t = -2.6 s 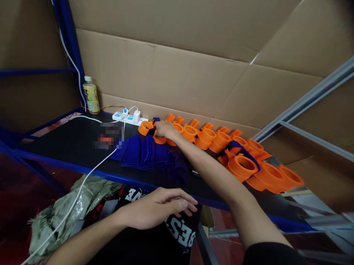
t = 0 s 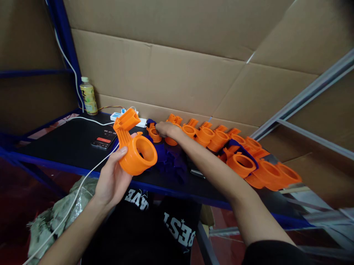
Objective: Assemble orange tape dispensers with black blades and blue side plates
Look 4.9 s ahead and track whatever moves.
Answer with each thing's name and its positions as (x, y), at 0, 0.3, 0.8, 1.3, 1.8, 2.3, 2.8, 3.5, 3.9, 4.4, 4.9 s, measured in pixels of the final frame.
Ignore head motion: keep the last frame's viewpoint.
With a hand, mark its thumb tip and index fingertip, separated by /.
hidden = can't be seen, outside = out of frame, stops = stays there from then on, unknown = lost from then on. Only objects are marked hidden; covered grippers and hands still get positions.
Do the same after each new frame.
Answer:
orange tape dispenser body: (134, 146) (134, 150) (160, 175) (158, 193) (160, 199) (168, 199) (169, 201) (165, 204) (164, 203) (170, 201) (173, 200)
serrated metal blade: hidden hidden hidden hidden (194, 172) (187, 169) (174, 168) (177, 168) (175, 166) (175, 165) (172, 163)
black plastic blade insert: hidden hidden hidden hidden hidden hidden hidden hidden (208, 161) (205, 162) (173, 168)
left hand: (126, 145)/(133, 131) (126, 147)/(135, 134) (153, 158)/(162, 154) (158, 158)/(162, 155) (163, 163)/(168, 161) (169, 167)/(171, 162) (179, 182)/(176, 167) (173, 171)/(174, 164) (171, 169)/(173, 163) (172, 170)/(172, 162) (173, 172)/(171, 164)
right hand: (155, 134)/(156, 130) (157, 129)/(155, 128) (159, 152)/(153, 138) (196, 161)/(191, 158) (204, 173)/(201, 175) (195, 172)/(193, 170) (182, 173)/(178, 172) (196, 149)/(194, 147) (206, 162)/(206, 160) (202, 163)/(201, 159) (181, 174)/(175, 168)

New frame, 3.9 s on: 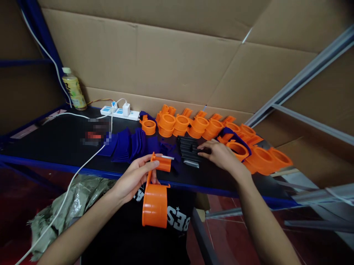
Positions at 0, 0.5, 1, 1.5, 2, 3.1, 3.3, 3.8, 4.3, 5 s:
orange tape dispenser body: (155, 194) (162, 192) (164, 191) (161, 192) (158, 197) (147, 195) (149, 194) (155, 195) (158, 191) (154, 199)
serrated metal blade: (165, 157) (166, 157) (163, 154) (159, 153) (155, 153) (149, 150) (149, 150) (150, 152) (152, 153) (153, 155)
black plastic blade insert: (202, 150) (198, 151) (163, 159) (159, 158) (156, 159) (151, 155) (150, 155) (152, 156) (152, 158) (153, 161)
small blue side plate: hidden hidden hidden hidden hidden (170, 145) (171, 143) (168, 154) (164, 156) (163, 163)
left hand: (160, 161)/(164, 154) (162, 161)/(163, 153) (163, 163)/(162, 156) (160, 163)/(160, 158) (159, 160)/(163, 161) (151, 154)/(158, 159) (151, 155)/(154, 162) (154, 156)/(154, 159) (157, 157)/(156, 155) (157, 165)/(154, 162)
right hand: (201, 151)/(200, 149) (195, 153)/(194, 149) (172, 165)/(165, 159) (171, 168)/(163, 162) (186, 174)/(172, 157) (169, 149)/(167, 143) (172, 146)/(166, 133) (168, 160)/(165, 146) (164, 158)/(163, 155) (160, 171)/(165, 156)

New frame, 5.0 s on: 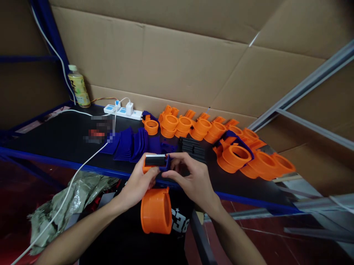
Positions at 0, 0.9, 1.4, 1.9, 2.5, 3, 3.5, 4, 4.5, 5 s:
orange tape dispenser body: (155, 199) (170, 193) (172, 193) (144, 176) (153, 170) (160, 171) (161, 171) (164, 170) (156, 173) (157, 180)
serrated metal blade: (155, 155) (157, 154) (159, 145) (137, 136) (130, 138) (129, 149) (131, 147) (133, 153) (143, 172) (144, 181)
small blue side plate: (165, 163) (171, 164) (148, 155) (126, 147) (131, 146) (137, 153) (139, 156) (144, 163) (154, 191) (154, 201)
curved blue cover plate: hidden hidden hidden (156, 141) (159, 134) (156, 149) (161, 152) (167, 155) (176, 176) (175, 180)
left hand: (159, 166)/(157, 162) (160, 170)/(160, 150) (149, 162)/(167, 153) (123, 136)/(149, 134) (134, 141)/(145, 138) (144, 151)/(138, 144) (149, 158)/(138, 144) (156, 165)/(140, 147) (167, 194)/(153, 155) (163, 198)/(155, 162)
right hand: (163, 172)/(168, 157) (174, 200)/(172, 173) (176, 186)/(171, 189) (160, 135)/(164, 137) (164, 124)/(164, 124) (157, 159)/(150, 147) (158, 162)/(156, 150) (163, 166)/(161, 153) (166, 167)/(175, 158) (172, 169)/(173, 161)

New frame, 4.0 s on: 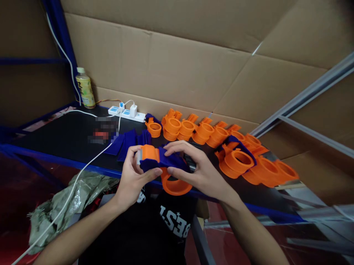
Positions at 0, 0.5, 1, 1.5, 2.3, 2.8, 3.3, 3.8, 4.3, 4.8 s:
orange tape dispenser body: (169, 173) (161, 175) (162, 182) (164, 184) (160, 171) (153, 142) (153, 120) stops
serrated metal blade: (139, 155) (149, 174) (150, 183) (152, 189) (149, 171) hidden hidden hidden hidden hidden
small blue side plate: (149, 165) (158, 192) (159, 203) (160, 208) (159, 188) (133, 128) (148, 107) (147, 108) (146, 108) (149, 108)
curved blue cover plate: (171, 158) (181, 179) (180, 182) (182, 182) (178, 173) (150, 127) (154, 107) (152, 109) (151, 109) (155, 109)
left hand: (160, 168)/(144, 149) (172, 196)/(159, 157) (168, 200)/(161, 164) (166, 204)/(163, 169) (166, 189)/(155, 152) (131, 140)/(130, 131) (142, 148)/(151, 138) (151, 154)/(160, 149) (154, 156)/(163, 153) (156, 158)/(165, 155)
right hand: (168, 168)/(166, 156) (171, 170)/(179, 161) (176, 172)/(178, 164) (177, 179)/(180, 169) (174, 173)/(173, 156) (157, 150)/(157, 126) (148, 114)/(155, 113) (146, 117)/(155, 116) (146, 122)/(155, 112) (147, 119)/(158, 112)

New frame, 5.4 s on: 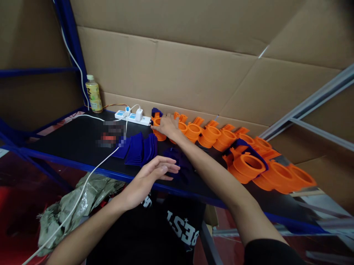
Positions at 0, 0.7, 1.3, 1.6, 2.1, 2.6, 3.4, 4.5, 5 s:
orange tape dispenser body: (179, 125) (179, 125) (179, 125) (180, 127) (194, 129) (180, 202) (177, 204) (181, 205) (182, 207)
serrated metal blade: hidden hidden hidden hidden hidden (211, 174) (201, 172) (206, 168) (185, 171)
left hand: (167, 165)/(176, 162) (174, 173)/(182, 172) (183, 185)/(191, 186) (183, 185)/(191, 186) (169, 163)/(176, 157) (169, 163)/(172, 155) (174, 164)/(177, 160) (181, 170)/(181, 169) (186, 176)/(184, 174)
right hand: (152, 124)/(163, 115) (197, 133)/(198, 134) (197, 145)/(194, 137) (181, 134)/(180, 129) (192, 149)/(193, 149) (198, 224)/(188, 217) (208, 175)/(204, 174) (206, 169)/(205, 169) (188, 173)/(185, 172)

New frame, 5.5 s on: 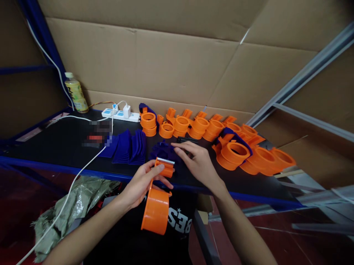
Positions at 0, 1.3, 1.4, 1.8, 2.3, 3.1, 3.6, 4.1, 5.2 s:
orange tape dispenser body: (157, 200) (153, 204) (153, 204) (154, 199) (159, 195) (150, 192) (151, 194) (150, 195) (148, 200)
serrated metal blade: (165, 160) (167, 163) (167, 163) (163, 159) (161, 156) (153, 153) (153, 154) (148, 152) (152, 156)
black plastic blade insert: hidden (189, 144) (189, 144) (192, 145) (162, 160) (154, 158) (154, 159) (149, 157) (152, 161)
small blue side plate: hidden hidden hidden hidden hidden (167, 146) (166, 142) (164, 154) (163, 164)
left hand: (165, 164)/(168, 164) (166, 168)/(170, 168) (166, 167)/(170, 168) (163, 163)/(166, 163) (165, 164)/(163, 161) (156, 159)/(156, 159) (156, 157)/(159, 160) (152, 158)/(155, 158) (159, 167)/(157, 162)
right hand: (176, 150)/(170, 145) (190, 146)/(187, 143) (190, 147)/(187, 143) (189, 146)/(186, 142) (173, 167)/(166, 162) (174, 147)/(168, 143) (164, 140)/(164, 139) (166, 163)/(162, 148) (165, 173)/(164, 158)

